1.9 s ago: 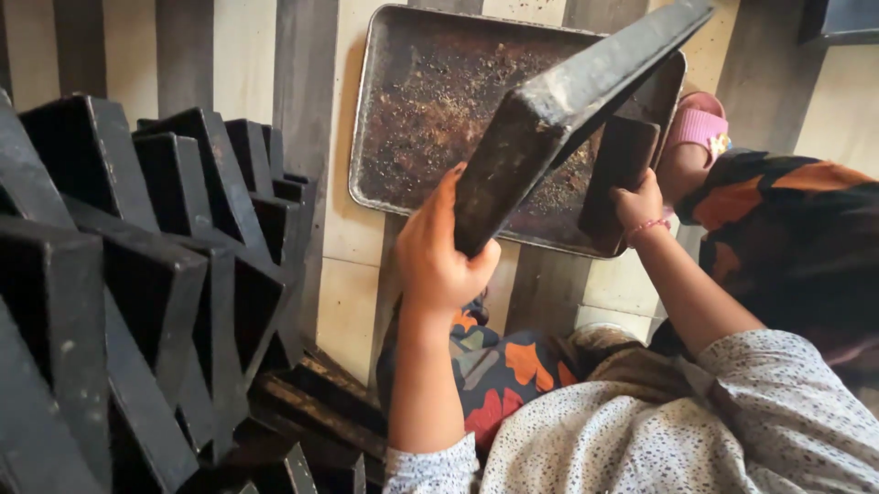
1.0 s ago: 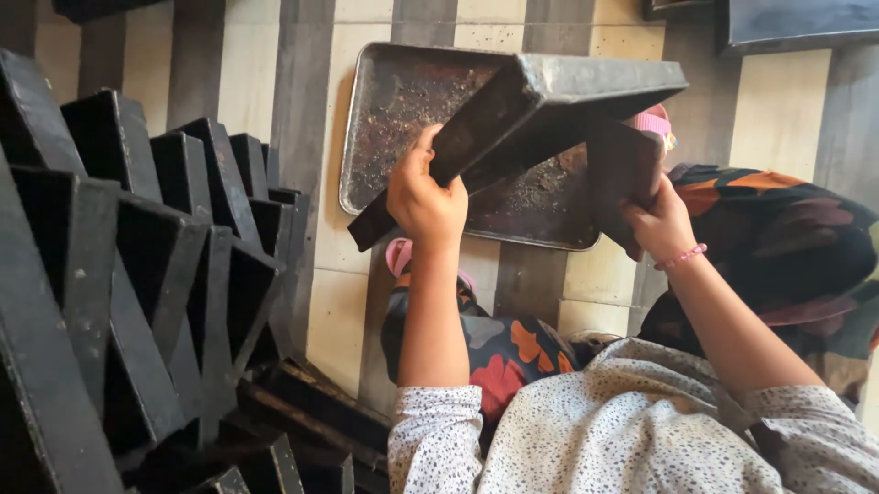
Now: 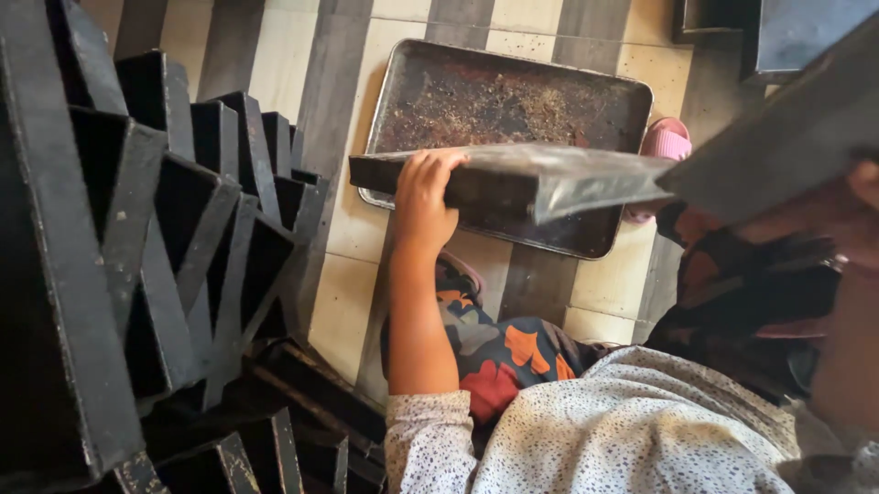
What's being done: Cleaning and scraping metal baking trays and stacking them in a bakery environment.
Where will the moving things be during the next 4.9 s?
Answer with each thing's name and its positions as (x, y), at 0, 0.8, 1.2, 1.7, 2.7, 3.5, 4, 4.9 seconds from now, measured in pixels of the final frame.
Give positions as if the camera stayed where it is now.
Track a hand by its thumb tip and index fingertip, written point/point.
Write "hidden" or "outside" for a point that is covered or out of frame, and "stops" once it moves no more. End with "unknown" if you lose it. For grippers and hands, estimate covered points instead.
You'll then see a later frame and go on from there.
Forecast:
black baking tray with stained underside: (515, 181) (503, 211) (524, 188) (540, 95) outside (575, 103) (628, 206) (494, 112)
metal scraper with wooden handle: (776, 137) (666, 122) (784, 91) (732, 171) hidden hidden hidden (682, 42)
left hand: (442, 194)/(458, 158) (457, 232)/(486, 222) (447, 212)/(469, 184) (435, 168)/(437, 128) (468, 117)/(445, 86) (519, 219)/(490, 177) (518, 297)/(497, 255) (350, 326)/(292, 309)
right hand: (866, 150)/(820, 107) (640, 159)/(657, 133) (773, 119)/(811, 91) (709, 196)/(763, 184) (563, 176)/(566, 165) (613, 166)/(627, 147) (623, 165)/(629, 145) (681, 4)/outside

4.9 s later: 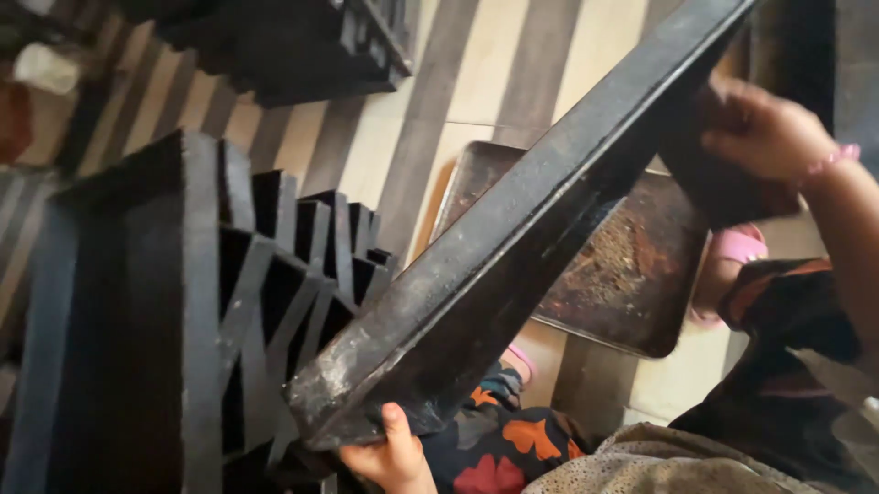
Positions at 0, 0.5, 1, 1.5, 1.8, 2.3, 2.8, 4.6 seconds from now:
black baking tray with stained underside: (515, 247) (388, 293) (50, 440) (39, 369) (71, 356) (28, 393) (28, 393) hidden
metal scraper with wooden handle: (721, 165) (640, 189) (636, 186) (631, 183) (640, 192) (659, 204) (667, 211) (720, 215)
left hand: (392, 404)/(350, 382) (364, 385)/(340, 377) outside/(170, 486) (102, 402)/(119, 392) (103, 401)/(120, 381) (236, 303)/(168, 277) (203, 228)/(184, 181) (625, 313)/(621, 306)
right hand: (716, 134)/(727, 92) (639, 182)/(632, 158) unknown

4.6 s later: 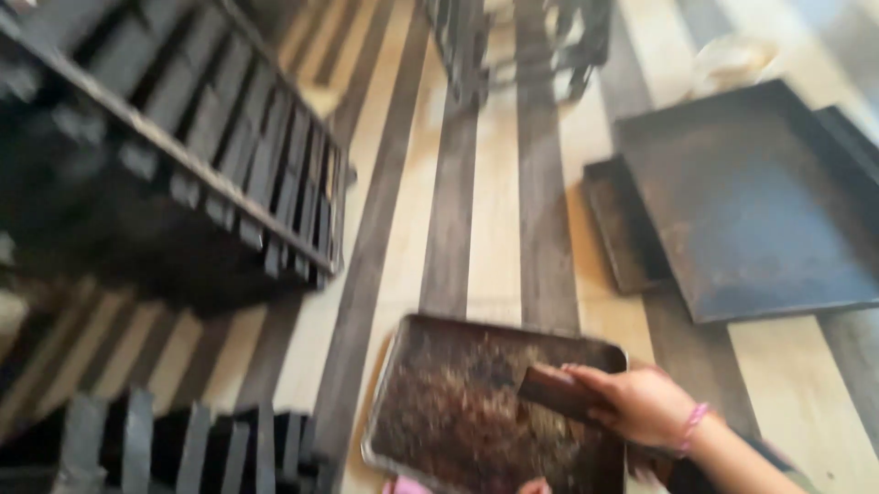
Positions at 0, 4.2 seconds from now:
left hand: (561, 483)/(557, 475) (341, 233)/(335, 228)

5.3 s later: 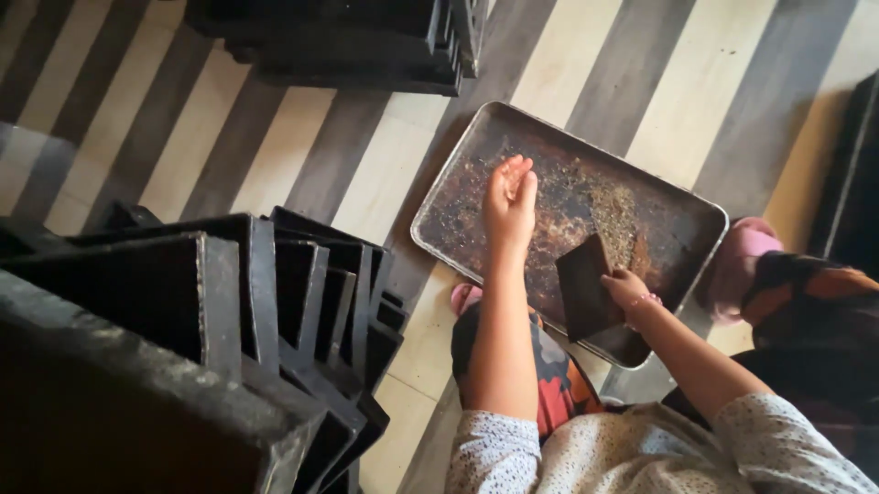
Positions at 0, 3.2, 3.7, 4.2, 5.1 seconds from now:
metal scraper with wooden handle: (588, 288) (592, 257) stops
wheeled rack of black trays: (343, 41) hidden outside stops
left hand: (529, 175)/(519, 158) (484, 168)/(467, 168) (470, 176)/(451, 173) (453, 185)/(437, 184) (458, 178)/(443, 174)

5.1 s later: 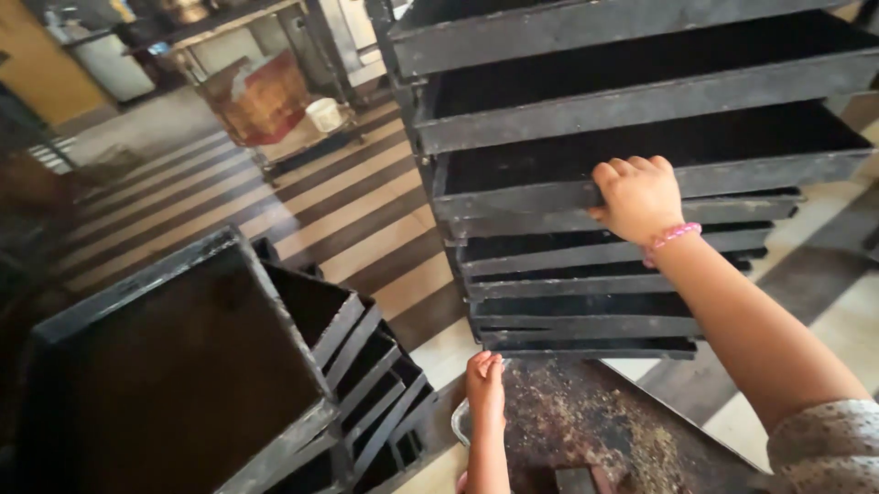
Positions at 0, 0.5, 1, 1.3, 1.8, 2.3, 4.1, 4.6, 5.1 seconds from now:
black baking tray with white specks: (646, 167) (648, 162) (640, 144) (636, 141) (621, 149) (635, 155) (738, 228) outside outside
left hand: (497, 357)/(489, 350) (526, 364)/(520, 357) (526, 361)/(519, 356) (528, 361)/(522, 356) (524, 359)/(516, 353) (523, 358)/(515, 352) (389, 363)/(480, 321) outside outside/(480, 483)
right hand: (594, 215)/(605, 186) (598, 212)/(609, 180) (575, 187)/(599, 151) (571, 183)/(596, 146) (588, 184)/(607, 152) (589, 191)/(595, 154) outside outside outside

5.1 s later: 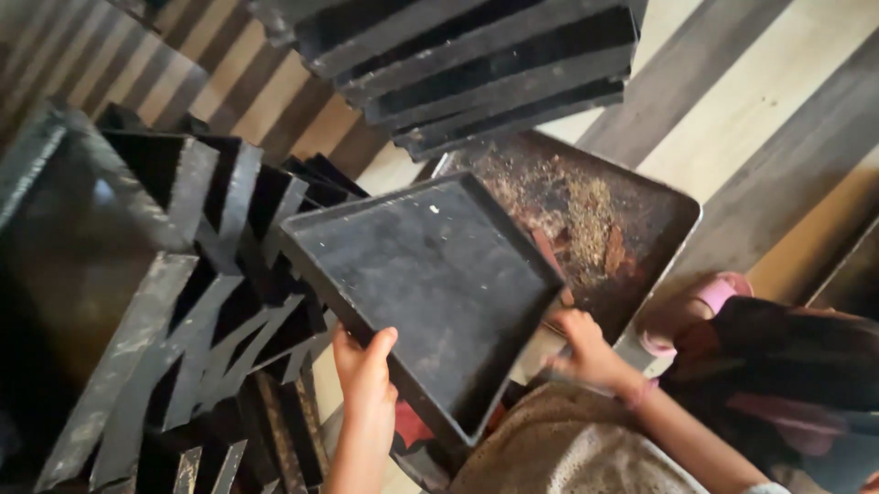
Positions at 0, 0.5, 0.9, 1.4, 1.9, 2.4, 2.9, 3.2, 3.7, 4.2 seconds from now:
metal scraper with wooden handle: (547, 254) (547, 254) (533, 273) (548, 277) (595, 308) (627, 292) (603, 258) (467, 318) (428, 267) (409, 217)
black baking tray with white specks: (426, 295) (409, 277) (404, 286) (400, 264) (405, 282) (413, 290) (446, 258) (465, 253) (450, 252) (442, 249)
silver-rimmed tray with crumbs: (577, 226) (577, 226) (577, 226) (577, 226) (577, 226) (564, 233) (605, 220) stops
left hand: (392, 328)/(365, 298) (376, 307)/(344, 280) (356, 326)/(325, 298) (360, 280)/(331, 255) (353, 287)/(330, 263) (347, 286)/(330, 268) (383, 260)/(363, 236) (397, 256)/(373, 235) (401, 266)/(379, 245) (395, 257)/(375, 238)
right hand: (542, 364)/(548, 326) (568, 304)/(574, 306) (561, 297)/(565, 288) (557, 296)/(562, 290) (593, 318)/(598, 324) (637, 309)/(641, 313) (608, 282)/(611, 271) (507, 339)/(481, 320) (467, 286)/(442, 268) (446, 231)/(425, 215)

